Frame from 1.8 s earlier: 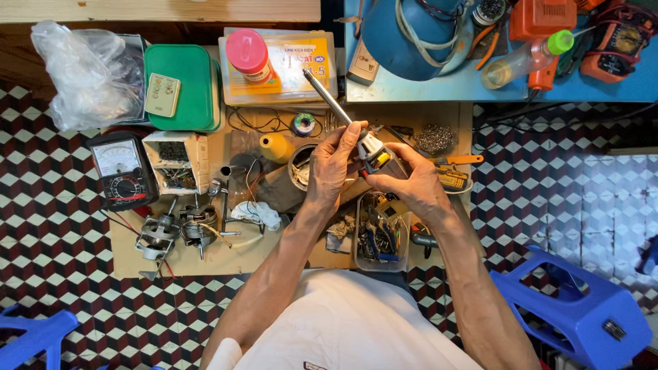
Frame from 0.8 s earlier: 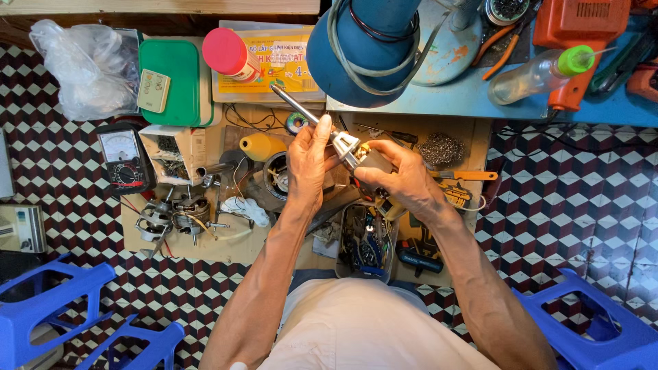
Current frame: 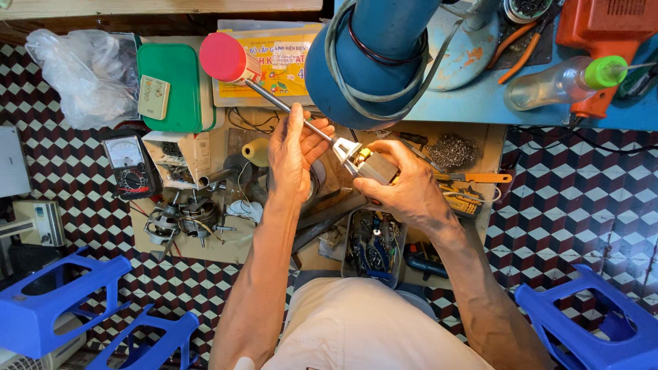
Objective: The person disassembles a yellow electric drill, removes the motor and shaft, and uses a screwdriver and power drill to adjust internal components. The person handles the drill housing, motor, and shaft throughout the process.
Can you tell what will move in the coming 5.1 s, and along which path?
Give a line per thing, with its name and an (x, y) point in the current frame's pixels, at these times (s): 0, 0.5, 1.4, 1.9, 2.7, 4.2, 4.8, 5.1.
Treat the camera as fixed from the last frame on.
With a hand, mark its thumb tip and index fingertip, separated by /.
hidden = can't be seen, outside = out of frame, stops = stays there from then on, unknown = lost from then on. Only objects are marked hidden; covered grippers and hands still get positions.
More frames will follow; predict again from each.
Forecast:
electric motor with long metal shaft: (347, 151) (349, 156) (363, 195) (371, 202) (366, 187) (351, 181) (362, 186) (365, 186)
left hand: (293, 111)/(306, 116) (306, 128)/(314, 121) (299, 146)/(306, 129) (277, 123)/(289, 120) (323, 154)/(335, 143) (308, 131)/(329, 132) (335, 145)/(345, 144) (337, 150)/(347, 146)
right hand: (358, 184)/(371, 149) (362, 191)/(374, 155) (371, 224)/(379, 183) (381, 235)/(390, 193) (385, 211)/(373, 193) (352, 210)/(364, 179) (355, 214)/(367, 182) (357, 215)/(370, 185)

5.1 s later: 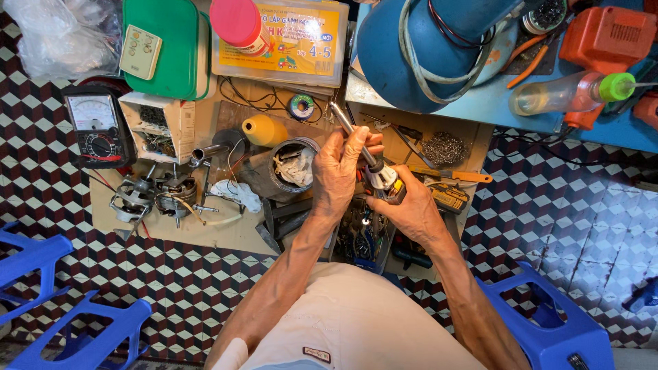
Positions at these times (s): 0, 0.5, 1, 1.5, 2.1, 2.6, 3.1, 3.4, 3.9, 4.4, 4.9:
electric motor with long metal shaft: (381, 176) (390, 181) (390, 184) (403, 179) (409, 169) (398, 162) (398, 162) (398, 163) (397, 164) (397, 165) (362, 165)
left hand: (361, 137)/(367, 134) (389, 152)/(392, 149) (401, 155)/(389, 158) (407, 147)/(409, 128) (406, 152)/(411, 139) (349, 126)/(375, 123) (376, 138)/(368, 131) (367, 135)/(371, 123) (365, 132)/(371, 117) (386, 139)/(377, 135) (303, 77)/(329, 80)
right hand: (369, 204)/(382, 176) (373, 206)/(384, 178) (372, 206)/(384, 179) (380, 193)/(394, 166) (387, 178)/(401, 155) (381, 173)/(402, 153) (381, 174)/(400, 154) (384, 176)/(399, 156) (381, 179)/(397, 158) (378, 175)/(397, 160) (356, 196)/(372, 152)

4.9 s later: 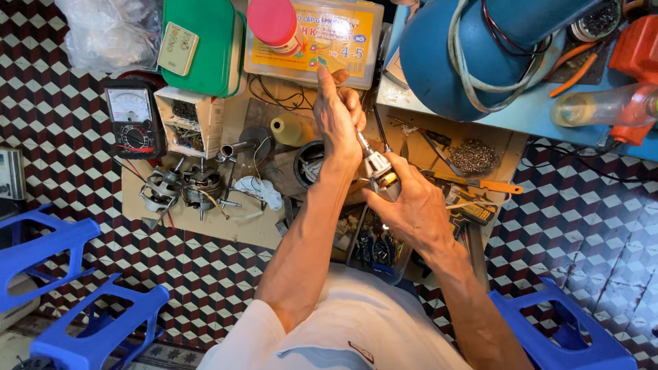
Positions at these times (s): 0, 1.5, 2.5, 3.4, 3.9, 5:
electric motor with long metal shaft: (375, 164) (384, 183) (392, 198) (383, 208) (393, 186) (397, 170)
left hand: (322, 73)/(348, 77) (348, 107)/(361, 109) (385, 170)/(388, 156) (381, 165)/(387, 154) (386, 163)/(401, 150) (386, 147)/(396, 148)
right hand: (368, 196)/(387, 152) (373, 210)/(390, 176) (372, 216)/(393, 182) (365, 228)/(389, 205) (377, 212)/(392, 177) (387, 207)/(413, 171)

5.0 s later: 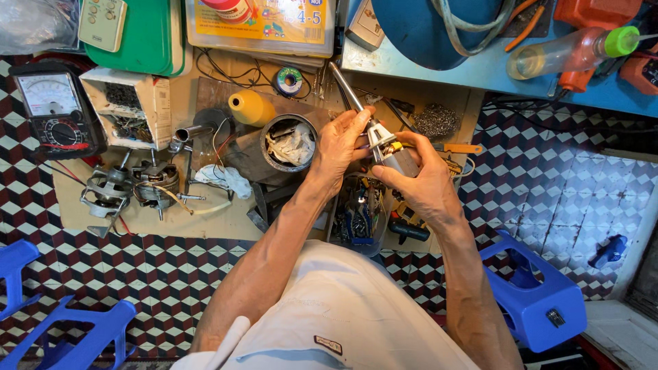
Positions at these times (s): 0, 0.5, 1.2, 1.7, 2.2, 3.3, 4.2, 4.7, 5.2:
left hand: (366, 113)/(373, 115) (369, 112)/(379, 110) (371, 114)/(384, 109) (378, 119)/(372, 124) (371, 113)/(377, 123) (378, 108)/(385, 119) (377, 109)/(389, 112) (378, 157)/(366, 118) (373, 151)/(362, 121)
right hand: (376, 173)/(396, 135) (380, 173)/(398, 136) (376, 181)/(398, 141) (372, 186)/(400, 143) (377, 183)/(402, 144) (380, 180)/(402, 139) (385, 178)/(400, 138) (376, 176)/(399, 129) (371, 176)/(395, 127)

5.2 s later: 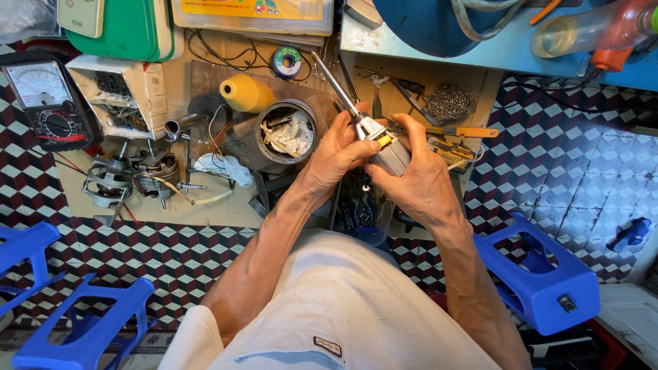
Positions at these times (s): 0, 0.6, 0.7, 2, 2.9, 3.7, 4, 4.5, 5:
electric motor with long metal shaft: (369, 128) (368, 129) (368, 129) (368, 129) (358, 126) (345, 125) (328, 132) (321, 120) (323, 113)
yellow plastic housing: hidden hidden hidden (419, 184) (423, 185) (412, 212) (376, 223) (368, 218) (368, 204)
left hand: (373, 144)/(364, 108) (372, 147)/(364, 102) (372, 147)/(365, 100) (349, 105)/(364, 112) (340, 104)/(357, 110) (314, 103)/(333, 96) (295, 97)/(318, 102) (300, 90)/(319, 93) (309, 89)/(324, 92)
right hand: (371, 171)/(398, 116) (369, 170)/(395, 116) (367, 170)/(393, 116) (395, 190)/(418, 143) (404, 194)/(424, 146) (428, 185)/(406, 150) (383, 200)/(384, 154) (359, 210)/(371, 171) (355, 198)/(369, 156)

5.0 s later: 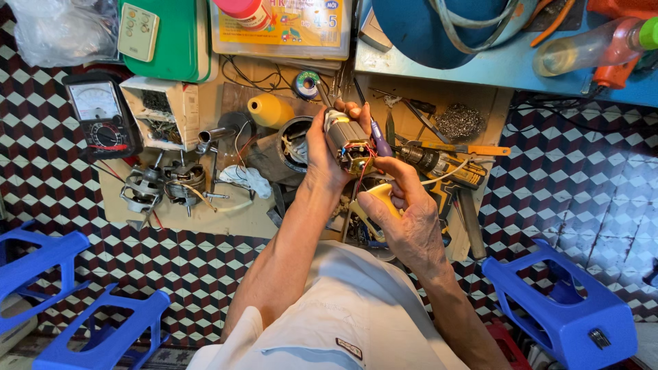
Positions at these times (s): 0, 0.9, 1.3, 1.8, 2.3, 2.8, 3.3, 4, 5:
electric motor with long metal shaft: (339, 126) (337, 104) (342, 108) (329, 109) (329, 111) (336, 113) (329, 110) stops
yellow plastic housing: (377, 206) (387, 187) (372, 189) (371, 191) (370, 193) (369, 194) (371, 194) (379, 193) (382, 193)
left hand: (327, 105)/(340, 107) (302, 73)/(336, 84) (302, 75)/(345, 84) (288, 79)/(323, 83) (288, 80)/(323, 86) (298, 80)/(332, 87) (290, 80)/(323, 86) (294, 89)/(319, 94) (288, 93)/(319, 93)
right hand: (364, 199)/(379, 162) (388, 169)/(386, 147) (369, 175)/(374, 144) (365, 181)/(373, 147) (365, 181)/(374, 148) (363, 181)/(372, 147) (365, 181)/(373, 148) (375, 181)/(382, 146) (378, 179)/(385, 145)

